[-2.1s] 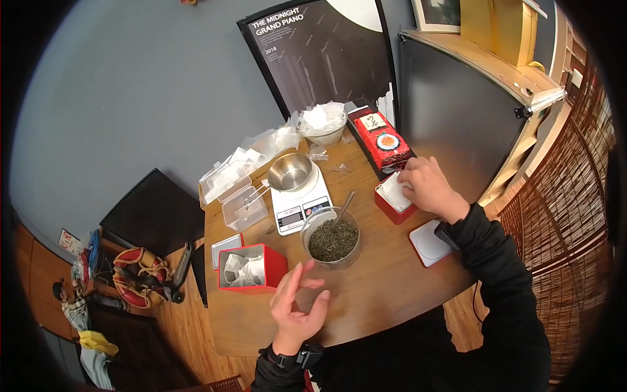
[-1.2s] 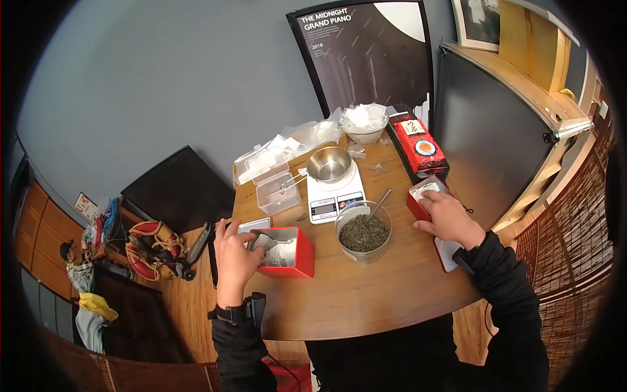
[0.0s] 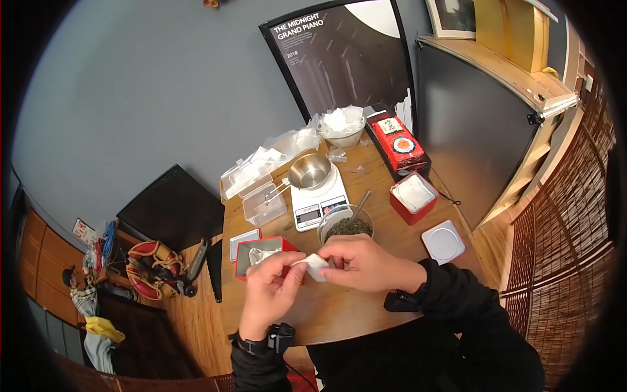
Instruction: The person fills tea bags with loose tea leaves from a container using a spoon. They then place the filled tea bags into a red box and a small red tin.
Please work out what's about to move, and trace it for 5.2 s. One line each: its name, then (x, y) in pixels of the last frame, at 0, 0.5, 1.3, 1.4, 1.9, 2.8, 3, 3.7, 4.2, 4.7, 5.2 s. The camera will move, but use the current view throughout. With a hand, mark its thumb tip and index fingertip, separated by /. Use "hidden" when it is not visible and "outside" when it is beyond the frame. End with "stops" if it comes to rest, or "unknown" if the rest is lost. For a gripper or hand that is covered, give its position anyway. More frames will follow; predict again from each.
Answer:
white tea bag: (315, 267) (316, 254) (316, 259) (318, 262) (316, 262) (324, 233) (331, 226) (337, 220) (334, 218) (326, 228) (324, 232)
left hand: (301, 264)/(300, 256) (323, 272)/(308, 248) (324, 276)/(307, 249) (327, 278)/(306, 249) (322, 278)/(304, 254) (319, 248)/(312, 228) (325, 238)/(325, 219) (324, 225)/(328, 210) (321, 227)/(325, 212) (314, 238)/(316, 222) (317, 248)/(309, 223)
right hand: (323, 274)/(320, 260) (326, 263)/(325, 246) (330, 267)/(333, 260) (331, 263)/(334, 260) (329, 257)/(333, 260) (373, 212)/(370, 214) (374, 210)/(372, 212) (370, 212)/(370, 216) (369, 213)/(370, 216) (369, 213)/(370, 217) (361, 229)/(363, 226)

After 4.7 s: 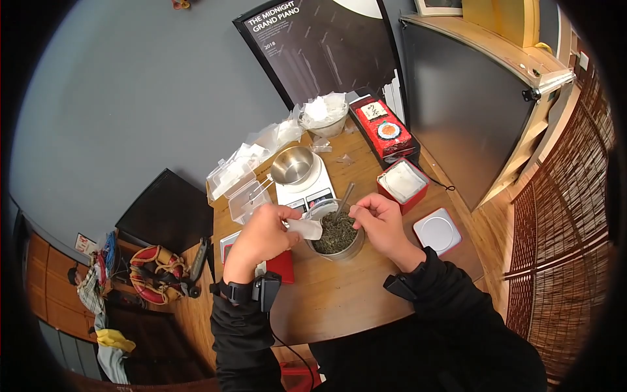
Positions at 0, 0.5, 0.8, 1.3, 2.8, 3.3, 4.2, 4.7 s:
white tea bag: (306, 228) (301, 234) (320, 230) (403, 173) (392, 175) (394, 181) (400, 181) (400, 181)
white tea bag: hidden hidden hidden hidden (260, 258) (257, 263) (293, 265) (317, 238)
left hand: (295, 238)/(297, 221) (296, 251)/(286, 224) (321, 247)/(305, 222) (311, 266)/(290, 236) (260, 263)/(259, 253) (248, 263)/(249, 257) (278, 266)/(278, 256) (319, 256)/(303, 234)
right hand: (352, 209)/(353, 212) (343, 227)/(345, 223) (323, 244)/(321, 239) (407, 171)/(414, 173) (392, 193)/(399, 186) (396, 194)/(403, 182) (297, 275)/(297, 260) (317, 247)/(318, 240)

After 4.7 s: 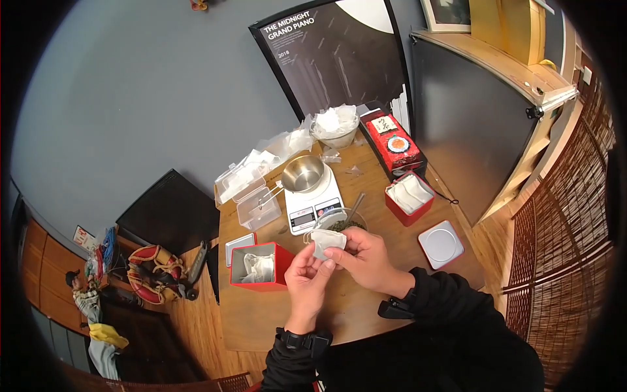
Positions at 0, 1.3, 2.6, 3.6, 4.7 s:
white tea bag: (328, 244) (318, 259) (321, 262) (317, 264) (326, 228)
left hand: (329, 262)/(314, 240) (317, 271)/(307, 257) (324, 279)/(302, 252) (322, 278)/(305, 258) (319, 234)/(321, 215)
right hand: (329, 252)/(330, 246) (333, 259)/(336, 250) (331, 269)/(330, 264) (332, 263)/(331, 261) (361, 216)/(360, 217)

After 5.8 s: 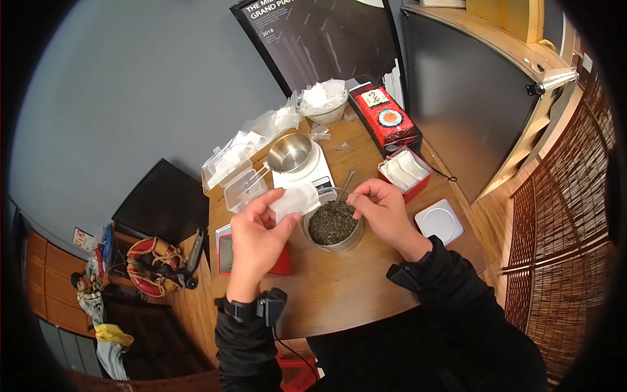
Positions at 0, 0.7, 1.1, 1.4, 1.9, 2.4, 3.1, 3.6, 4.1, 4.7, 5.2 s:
white tea bag: (295, 203) (366, 183) (410, 167) (405, 169) (403, 167) (401, 173) (399, 160) (395, 165) (404, 168) stops
white tea bag: hidden hidden hidden hidden hidden hidden hidden (251, 254) (250, 255) (238, 251) (231, 248)
left hand: (298, 222)/(288, 199) (327, 243)/(288, 212) (296, 259)/(256, 235) (286, 267)/(251, 245) (280, 279)/(247, 262) (272, 285)/(240, 271) (245, 290)/(217, 279) (241, 253)/(241, 240) (237, 252)/(241, 242) (225, 249)/(226, 240) (218, 247)/(217, 240)
right hand: (350, 198)/(351, 201) (376, 183)/(373, 190) (418, 156)/(422, 164) (409, 159)/(411, 163) (405, 154)/(412, 161) (405, 169)/(395, 160) (400, 180)/(389, 179) (401, 178)/(388, 174) (411, 173)/(402, 165) (414, 190)/(409, 179) (291, 250)/(283, 234)

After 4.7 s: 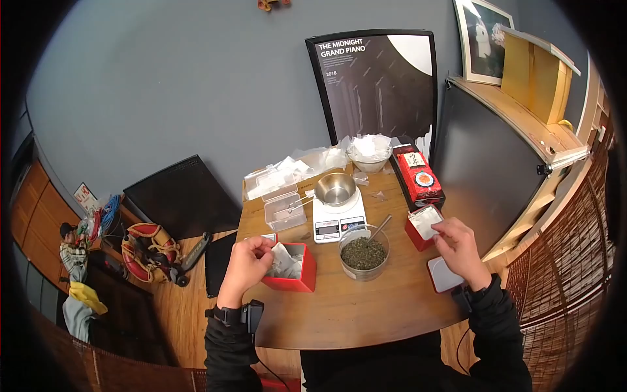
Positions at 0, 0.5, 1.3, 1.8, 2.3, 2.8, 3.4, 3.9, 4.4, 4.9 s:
white tea bag: (281, 258) (278, 253) (305, 263) (359, 258) (366, 262) (365, 258) (363, 250) (368, 244) (360, 250) (357, 246)
left hand: (270, 253)/(272, 246) (266, 249)/(267, 243) (294, 261)/(293, 241) (350, 275)/(335, 243) (359, 277)/(357, 268) (354, 270)/(352, 262) (352, 258)/(354, 242) (361, 241)/(361, 236) (352, 249)/(351, 248) (345, 246)/(347, 244)
right hand: (438, 236)/(435, 227) (340, 263)/(337, 250) (312, 277)/(308, 251) (365, 272)/(366, 244) (375, 273)/(377, 250) (381, 275)/(379, 261) (376, 251)/(377, 244) (378, 243)/(376, 232) (376, 244)/(374, 239) (372, 248)/(370, 242)

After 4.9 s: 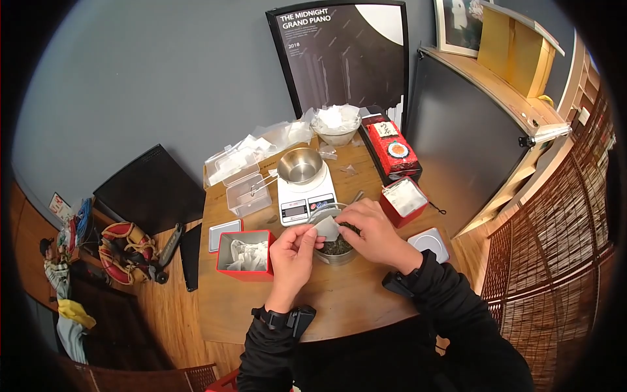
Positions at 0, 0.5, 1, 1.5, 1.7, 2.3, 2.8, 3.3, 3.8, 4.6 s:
white tea bag: (326, 229) (331, 241) (312, 235) (308, 228) (309, 229) (311, 239) stops
left hand: (312, 231)/(315, 228) (329, 253)/(314, 229) (317, 239)/(310, 224) (315, 228)/(318, 220) (316, 229)/(319, 219) (315, 238)/(320, 232) (316, 240)/(322, 231) (315, 240)/(320, 229) (312, 237)/(321, 233) (324, 247)/(320, 228)
right hand: (344, 231)/(341, 223) (337, 230)/(337, 227) (332, 231)/(331, 223) (333, 236)/(328, 222) (332, 236)/(329, 223) (329, 249)/(325, 235) (324, 254)/(320, 237) (325, 249)/(323, 238) (328, 244)/(328, 233) (327, 244)/(326, 231)

